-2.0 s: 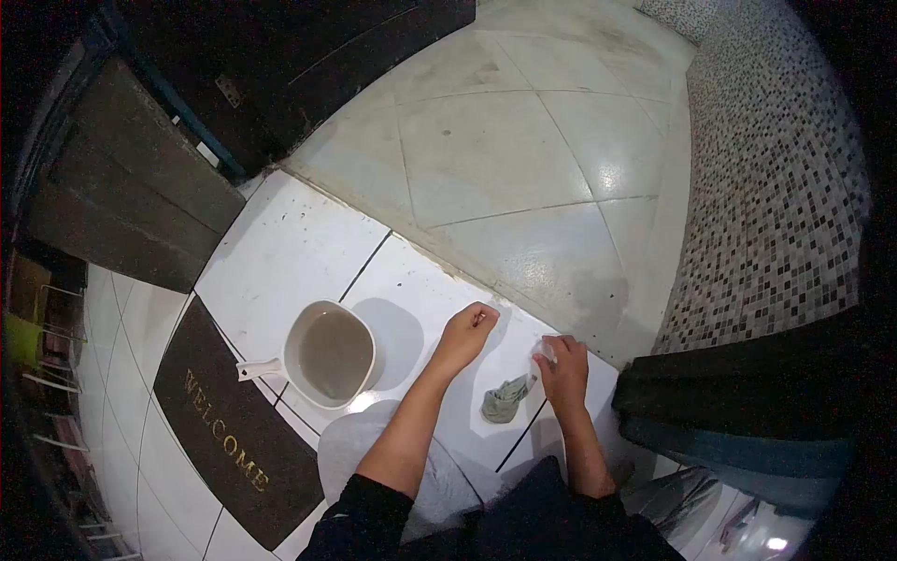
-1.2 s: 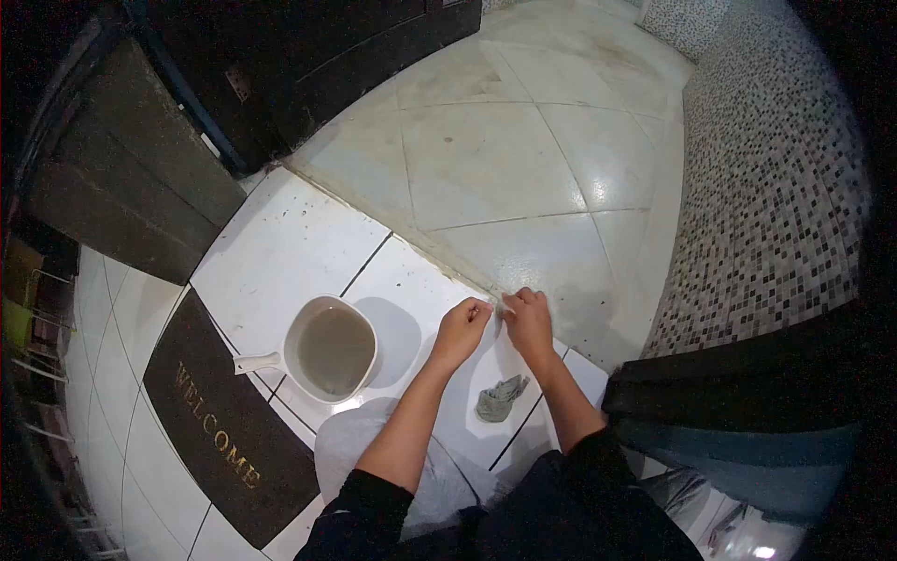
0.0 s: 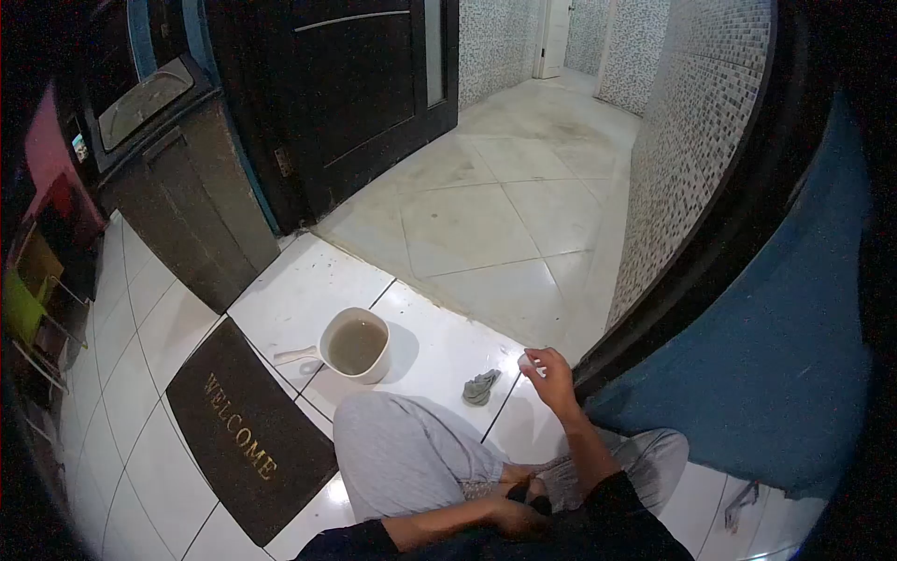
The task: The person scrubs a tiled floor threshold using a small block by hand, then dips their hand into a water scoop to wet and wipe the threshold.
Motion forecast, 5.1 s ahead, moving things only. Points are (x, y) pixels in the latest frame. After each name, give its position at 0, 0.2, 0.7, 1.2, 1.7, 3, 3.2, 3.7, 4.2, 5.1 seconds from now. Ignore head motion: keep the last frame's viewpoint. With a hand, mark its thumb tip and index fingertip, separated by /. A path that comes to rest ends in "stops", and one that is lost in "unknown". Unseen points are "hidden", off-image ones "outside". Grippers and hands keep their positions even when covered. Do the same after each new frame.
small white scrubbing block: (530, 365) (536, 364) (516, 357) (484, 322) (487, 327) (474, 318) (502, 332) (496, 329) (489, 326) (488, 325)
left hand: (529, 532)/(537, 530) (530, 507)/(536, 500) (441, 312)/(445, 311) (450, 311)/(453, 310) (449, 308)/(453, 308) stops
right hand: (524, 368)/(529, 353) (527, 369)/(533, 351) (509, 363)/(515, 351) (485, 327)/(486, 317) (488, 333)/(488, 322) (475, 324)/(478, 315) (496, 335)/(499, 328) (492, 331)/(495, 324) (484, 329)/(487, 322) (484, 329)/(487, 321)

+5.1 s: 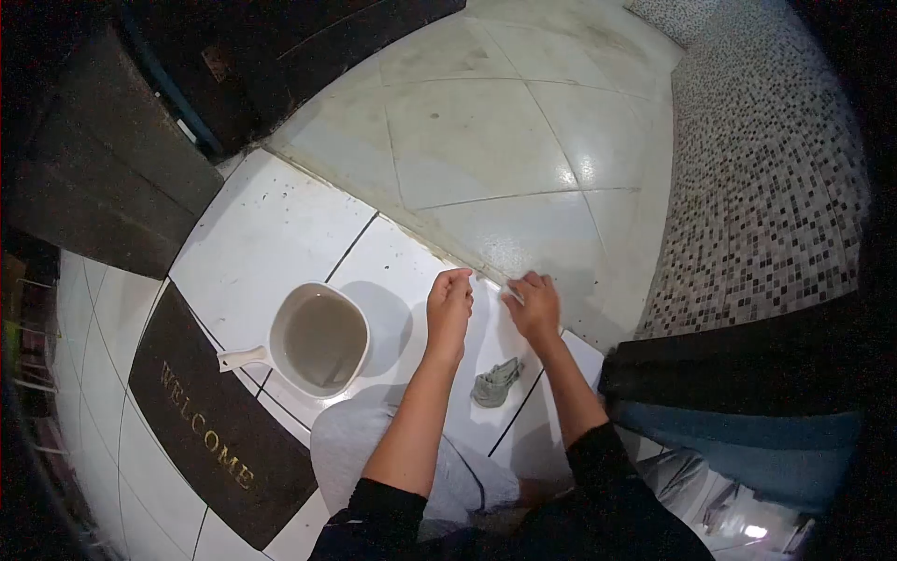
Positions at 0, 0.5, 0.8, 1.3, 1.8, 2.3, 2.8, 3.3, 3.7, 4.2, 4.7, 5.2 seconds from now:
small white scrubbing block: (510, 293) (497, 283) (520, 299) (514, 296) (522, 300) (531, 305) (530, 303) (514, 290) (524, 298) (514, 296) (509, 297) (491, 287)
right hand: (504, 299)/(510, 286) (497, 290)/(503, 279) (512, 302)/(518, 290) (505, 298)/(510, 286) (514, 304)/(520, 290) (527, 311)/(533, 299) (524, 307)/(530, 295) (508, 296)/(515, 286) (522, 305)/(528, 295) (514, 304)/(519, 291) (508, 307)/(513, 294) (493, 297)/(496, 285)

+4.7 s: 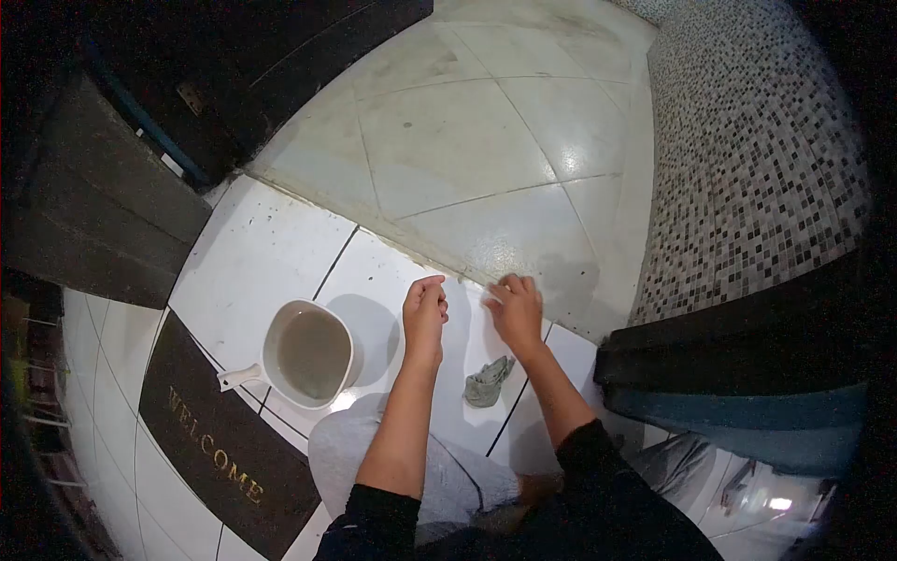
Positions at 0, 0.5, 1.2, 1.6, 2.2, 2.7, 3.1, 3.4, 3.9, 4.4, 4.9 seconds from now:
small white scrubbing block: (492, 296) (473, 288) (492, 318) (500, 312) (508, 312) (514, 305) (520, 309) (501, 295) (508, 298) (527, 319) (510, 315)
right hand: (492, 306)/(495, 293) (476, 298)/(478, 286) (490, 324)/(489, 310) (496, 319)/(496, 303) (504, 319)/(504, 303) (513, 314)/(509, 298) (514, 316)/(513, 301) (501, 304)/(502, 289) (507, 304)/(508, 291) (521, 324)/(520, 310) (505, 320)/(506, 305)

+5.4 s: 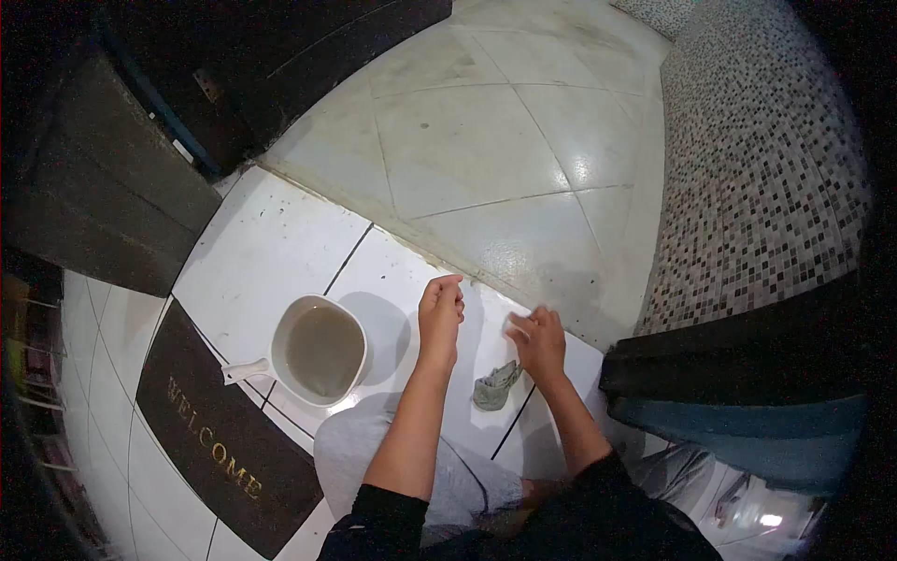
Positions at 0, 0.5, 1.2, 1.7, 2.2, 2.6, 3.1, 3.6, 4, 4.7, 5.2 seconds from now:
small white scrubbing block: (512, 325) (496, 331) (482, 303) (493, 292) (509, 322) (493, 315) (493, 333) (491, 320) (505, 332) (511, 335) (512, 338)
left hand: (456, 286)/(460, 277) (456, 286)/(459, 279) (447, 282)/(455, 277) (441, 278)/(448, 272) (449, 352)/(451, 346) (458, 363)/(459, 362) (473, 360)/(461, 359) stops
right hand: (506, 331)/(507, 317) (495, 335)/(495, 320) (486, 316)/(482, 302) (487, 293)/(488, 279) (499, 331)/(505, 314) (494, 328)/(493, 308) (494, 341)/(495, 322) (491, 333)/(492, 312) (500, 340)/(505, 321) (502, 344)/(512, 329) (502, 347)/(509, 327)

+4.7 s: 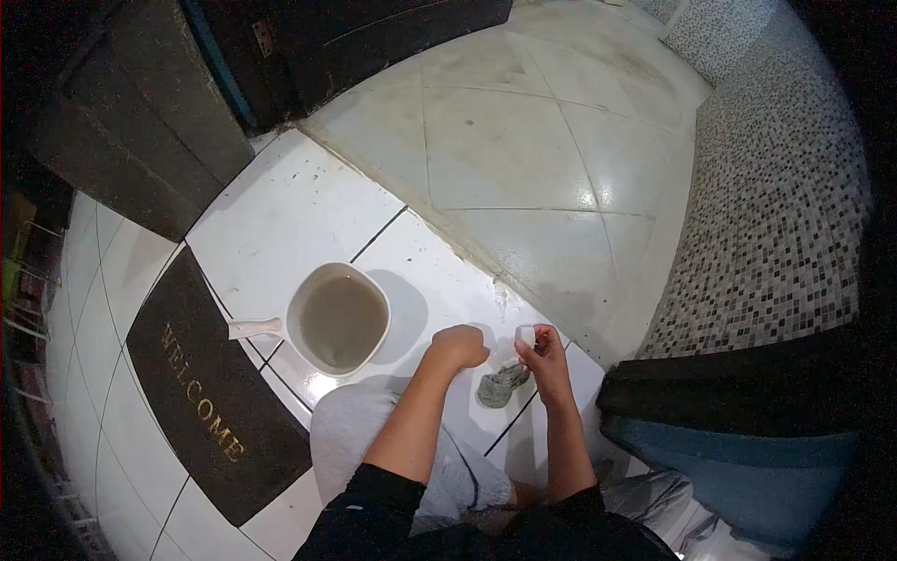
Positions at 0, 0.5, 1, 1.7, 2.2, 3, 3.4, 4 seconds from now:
small white scrubbing block: (527, 337) (527, 340) (526, 344) (512, 319) (510, 327) (512, 312) (510, 310) (508, 318)
right hand: (517, 344)/(528, 331) (517, 347)/(525, 329) (515, 350)/(522, 340) (511, 328)/(517, 313) (509, 336)/(515, 318) (509, 322)/(515, 308) (511, 319)/(516, 304) (510, 327)/(513, 310)

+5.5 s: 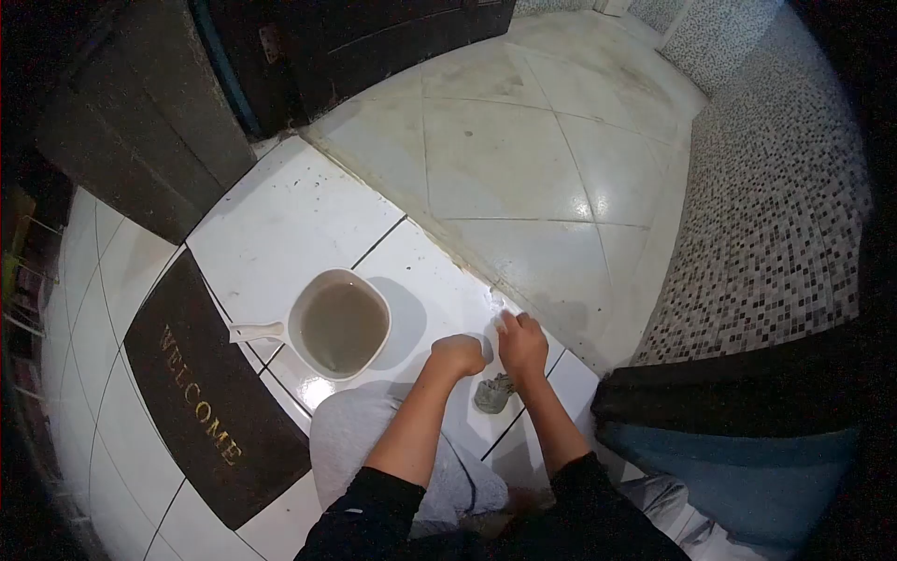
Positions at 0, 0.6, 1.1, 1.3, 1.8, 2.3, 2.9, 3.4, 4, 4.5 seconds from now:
small white scrubbing block: (500, 321) (498, 316) (498, 327) (498, 316) (498, 327) (534, 353) (532, 355) (531, 352) (519, 344) (503, 336)
right hand: (502, 330)/(506, 316) (500, 328)/(503, 311) (501, 334)/(504, 319) (500, 328)/(504, 312) (502, 337)/(504, 321) (531, 360)/(539, 347) (528, 362)/(532, 347) (527, 356)/(543, 347) (515, 353)/(518, 338) (501, 342)/(504, 332)

